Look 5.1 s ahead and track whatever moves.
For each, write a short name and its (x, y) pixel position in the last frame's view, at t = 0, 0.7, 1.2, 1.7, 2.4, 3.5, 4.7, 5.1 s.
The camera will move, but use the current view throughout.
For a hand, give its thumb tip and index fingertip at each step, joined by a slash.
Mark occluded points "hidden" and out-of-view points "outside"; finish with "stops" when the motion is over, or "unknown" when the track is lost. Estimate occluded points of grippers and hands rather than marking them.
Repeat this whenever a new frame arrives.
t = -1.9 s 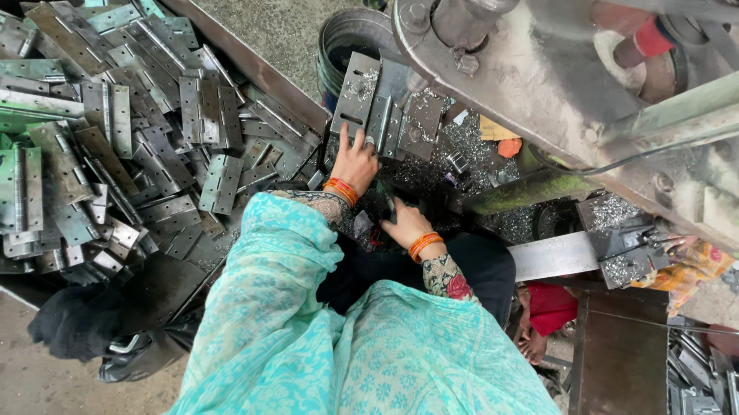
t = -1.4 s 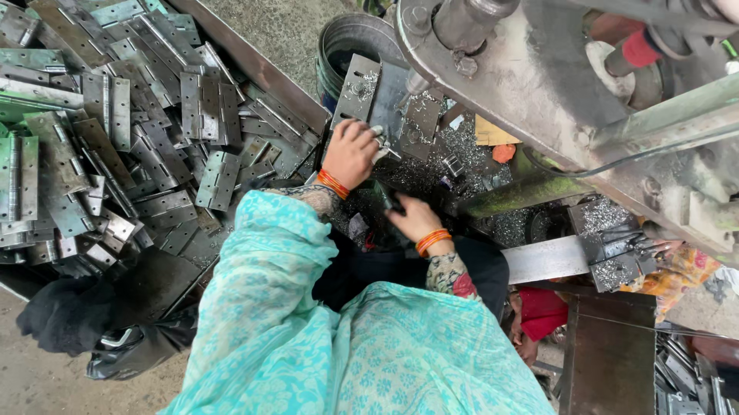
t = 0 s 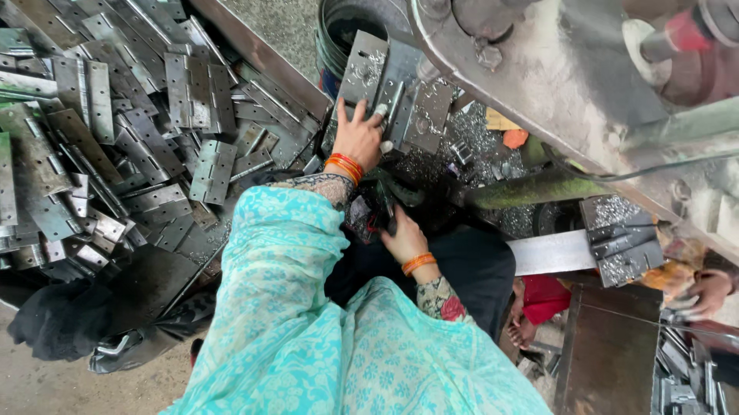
steel butt hinge: (394, 110) (396, 111) (397, 94) (398, 82) (400, 69) stops
brownish steel butt hinge: (187, 90) (187, 90) (187, 90) (187, 90) (187, 90) (149, 87) (215, 104) (386, 117)
left hand: (375, 148)/(377, 135) (378, 143)/(379, 136) (383, 132)/(383, 127) (394, 126)/(387, 115) (391, 112)/(387, 96) (181, 118)/(167, 103) (226, 115)/(196, 99) (379, 166)/(376, 138)

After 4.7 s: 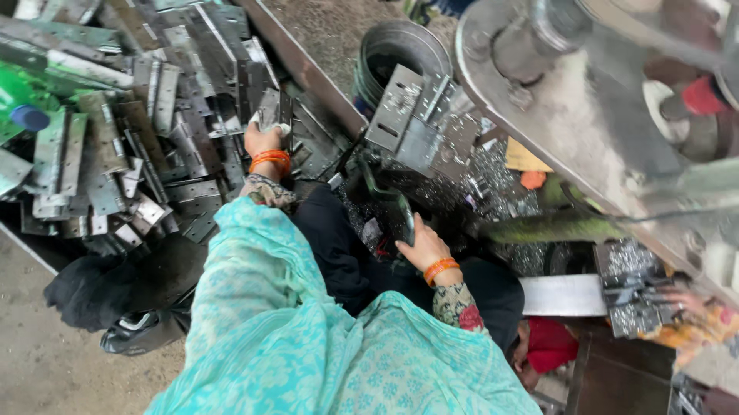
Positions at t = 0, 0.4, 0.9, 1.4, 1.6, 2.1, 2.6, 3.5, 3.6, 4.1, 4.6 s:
brownish steel butt hinge: (273, 111) (423, 140) (425, 132) (427, 139) (429, 123) (429, 115) (437, 105) (438, 99) (441, 99) (437, 100) (423, 150)
left hand: (282, 121)/(259, 104) (411, 182)/(412, 157) (414, 174)/(416, 161) (412, 159)/(408, 156) (414, 148)/(411, 145) (420, 148)/(417, 143) (425, 144)/(420, 137) (422, 132)/(415, 128) (423, 131)/(417, 126) (417, 142)/(414, 136) (407, 176)/(404, 166)

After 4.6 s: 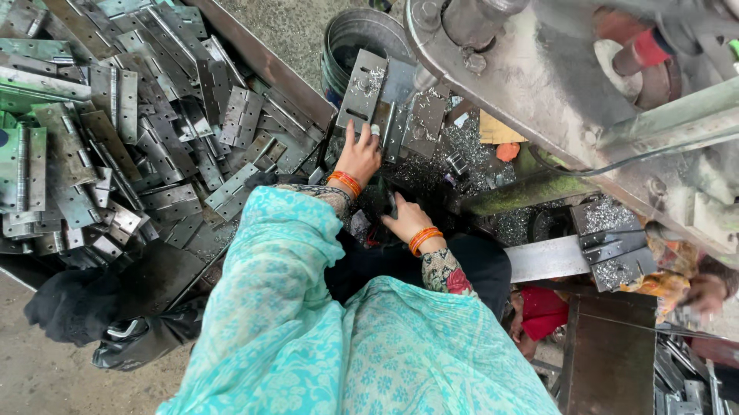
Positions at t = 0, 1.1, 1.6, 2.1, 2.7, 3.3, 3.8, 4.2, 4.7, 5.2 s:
brownish steel butt hinge: (388, 129) (384, 120) (388, 111) (389, 104) (393, 92) (394, 85) (395, 76) stops
blue-grey steel butt hinge: (236, 191) (236, 191) (236, 191) (236, 191) (236, 191) (236, 191) (236, 191) (225, 183) (227, 139) (386, 119)
dark bent metal lever handle: (388, 202) (380, 198) (378, 214) (387, 204) (385, 204) (387, 204) (382, 211) (376, 199) (379, 199) (385, 200)
left hand: (376, 157)/(372, 147) (382, 152)/(374, 134) (373, 146)/(377, 134) (380, 129)/(379, 125) (382, 123)/(383, 121) (389, 122)/(379, 115) (376, 119)/(367, 108) (244, 182)/(244, 171) (249, 144)/(230, 128) (386, 168)/(382, 138)
right hand: (383, 219)/(398, 191) (384, 164)/(386, 141) (371, 234)/(390, 205) (384, 221)/(397, 194) (382, 224)/(393, 199) (383, 222)/(395, 197) (377, 228)/(389, 199) (378, 220)/(388, 200) (378, 219)/(390, 196) (382, 218)/(394, 191)

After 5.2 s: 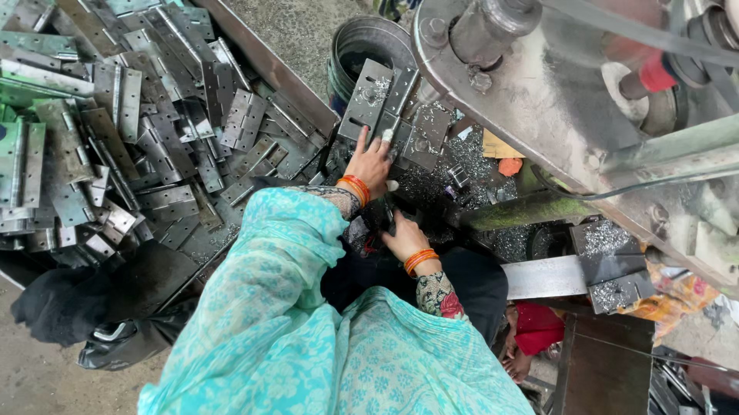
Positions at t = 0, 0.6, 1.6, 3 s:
blue-grey steel butt hinge: (393, 134) (390, 121) (399, 102) (393, 121)
dark bent metal lever handle: (387, 214) (378, 227) (389, 210) (386, 212)
left hand: (389, 182)/(387, 152) (389, 167)/(391, 149) (390, 137)/(389, 132) (378, 162)/(373, 157)
right hand: (382, 232)/(396, 205) (371, 242)/(390, 215) (385, 230)/(396, 208) (382, 230)/(395, 205)

